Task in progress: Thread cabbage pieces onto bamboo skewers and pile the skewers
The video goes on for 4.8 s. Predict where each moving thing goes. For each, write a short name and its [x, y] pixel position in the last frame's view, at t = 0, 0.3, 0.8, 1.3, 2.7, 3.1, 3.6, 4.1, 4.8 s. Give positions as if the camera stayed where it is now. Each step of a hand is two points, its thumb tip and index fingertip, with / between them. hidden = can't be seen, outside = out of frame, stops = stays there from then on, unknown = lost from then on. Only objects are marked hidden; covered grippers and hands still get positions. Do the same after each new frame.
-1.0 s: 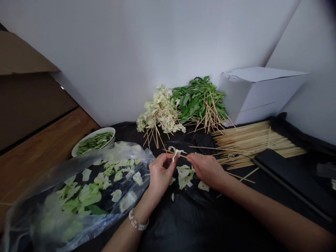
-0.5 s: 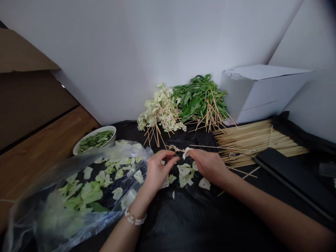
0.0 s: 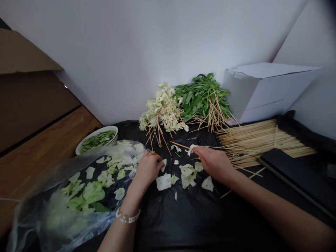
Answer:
bamboo skewer being loaded with cabbage: [186, 148] [185, 149] [186, 150] [185, 149] [186, 154] [185, 155] [187, 151] [187, 151] [186, 154]
small thin cabbage piece: [191, 149] [189, 151] [190, 151] [191, 149] [189, 154] [188, 156] hidden hidden hidden
pointed pale cabbage piece: [164, 165] [163, 150] [175, 164] [175, 164] [175, 164] [175, 164] [175, 164] [174, 158] [168, 149]
square white cabbage piece: [164, 182] [164, 182] [164, 182] [166, 163] [168, 147] [176, 151] [184, 150] [185, 150] [182, 154]
left hand: [163, 163]/[164, 163] [164, 150]/[162, 152] [173, 162]/[171, 159] [169, 162]/[164, 162] [170, 152]/[166, 152] [177, 156]/[173, 154] [169, 153]/[171, 153] [173, 158]/[170, 160] [168, 151]/[163, 150]
right hand: [199, 154]/[192, 152] [197, 155]/[191, 152] [198, 155]/[191, 153] [198, 154]/[192, 153] [196, 158]/[191, 158] [196, 160]/[192, 160] [198, 157]/[194, 157] [197, 155]/[193, 155] [196, 159]/[192, 160]

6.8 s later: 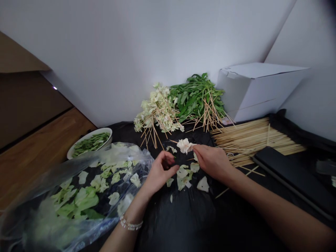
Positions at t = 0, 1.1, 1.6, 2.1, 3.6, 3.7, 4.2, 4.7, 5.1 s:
bamboo skewer being loaded with cabbage: [187, 146] [178, 158] [178, 160] [180, 155] [180, 156] [180, 156] [180, 154] [184, 148] [185, 148]
square white cabbage piece: [184, 146] [176, 158] [175, 159] [178, 154] [178, 156] [178, 156] hidden hidden hidden
broad pale cabbage piece: [183, 172] [158, 159] [160, 160] [164, 153] [167, 154] [167, 154] [175, 154] hidden hidden
pale green cabbage piece: [182, 183] [182, 183] [182, 183] [182, 183] [182, 183] [182, 183] [182, 183] [182, 183] [176, 163]
left hand: [179, 167]/[174, 160] [157, 149]/[158, 149] [159, 149]/[158, 154] [159, 152]/[161, 149] [165, 153]/[164, 150] [165, 153]/[164, 151] [173, 158]/[172, 156] [181, 179]/[181, 178] [174, 162]/[173, 159]
right hand: [197, 152]/[193, 152] [191, 162]/[188, 163] [190, 163]/[187, 164] [192, 159]/[189, 160] [192, 161]/[185, 162] [192, 161]/[186, 162] [190, 158]/[185, 160] [196, 153]/[189, 151] [197, 152]/[191, 151]

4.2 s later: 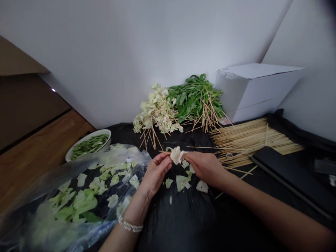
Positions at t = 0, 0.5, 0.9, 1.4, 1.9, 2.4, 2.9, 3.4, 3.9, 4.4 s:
bamboo skewer being loaded with cabbage: [179, 155] [183, 149] [184, 149] [184, 149] [180, 155] [180, 157] [180, 157] [181, 156] [181, 157] [191, 141]
pale green cabbage piece: [182, 183] [182, 184] [175, 164] [167, 152] [161, 150] [162, 151] [164, 151] [164, 152] [170, 153] [182, 136]
left hand: [173, 159]/[171, 157] [180, 180]/[181, 179] [174, 163]/[173, 160] [168, 157]/[163, 157] [162, 154]/[157, 153] [163, 154]/[160, 152] [166, 155]/[163, 153] [166, 155]/[164, 153] [168, 159]/[168, 156] [190, 176]/[190, 172]
right hand: [190, 159]/[185, 161] [195, 154]/[189, 152] [196, 153]/[190, 152] [196, 153]/[191, 152] [192, 159]/[189, 160] [193, 162]/[187, 161] [193, 161]/[188, 161] [193, 161]/[188, 162] [192, 162]/[187, 161] [201, 145]/[197, 143]

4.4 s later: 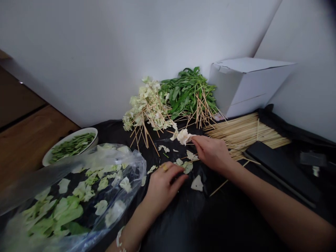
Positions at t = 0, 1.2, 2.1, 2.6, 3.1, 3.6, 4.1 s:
bamboo skewer being loaded with cabbage: [185, 138] [178, 146] [175, 153] [175, 154] [175, 155] [176, 155] [180, 142]
pale green cabbage piece: [175, 133] [168, 146] [165, 151] [165, 153] [166, 154] hidden hidden
triangular white cabbage piece: [197, 183] [155, 147] [158, 148] [160, 150] [162, 150] [163, 151] [168, 137]
left hand: [184, 175]/[184, 171] [154, 152]/[153, 152] [158, 154]/[155, 154] [161, 155]/[157, 155] [161, 156]/[158, 155] [163, 157]/[160, 154] [188, 184]/[189, 180]
right hand: [195, 142]/[191, 141] [190, 150]/[185, 149] [188, 157]/[183, 156] [187, 158]/[182, 158] [187, 159]/[182, 161] [188, 156]/[183, 157] [192, 147]/[188, 146]

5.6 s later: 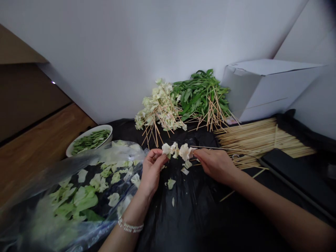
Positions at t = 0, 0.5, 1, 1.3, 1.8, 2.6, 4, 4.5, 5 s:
bamboo skewer being loaded with cabbage: [185, 152] [184, 153] [184, 154] [184, 154] [184, 155] [174, 145] [196, 86] [169, 103] hidden
light green cabbage piece: [166, 150] [164, 151] [166, 151] [168, 151] [172, 153] [156, 147] [168, 154] [168, 154] [171, 162]
left hand: [167, 154]/[163, 153] [165, 153]/[162, 151] [168, 154]/[163, 153] [170, 155]/[166, 154] [173, 157]/[170, 156] [155, 149]/[151, 149] [169, 155]/[166, 155] [169, 155]/[166, 156] [171, 155]/[172, 159]
right hand: [199, 157]/[193, 156] [198, 158]/[193, 157] [198, 158]/[193, 158] [198, 158]/[193, 158] [200, 160]/[192, 159] [205, 145]/[204, 143] [204, 119]/[201, 125] [176, 117]/[182, 122] [200, 158]/[199, 156]

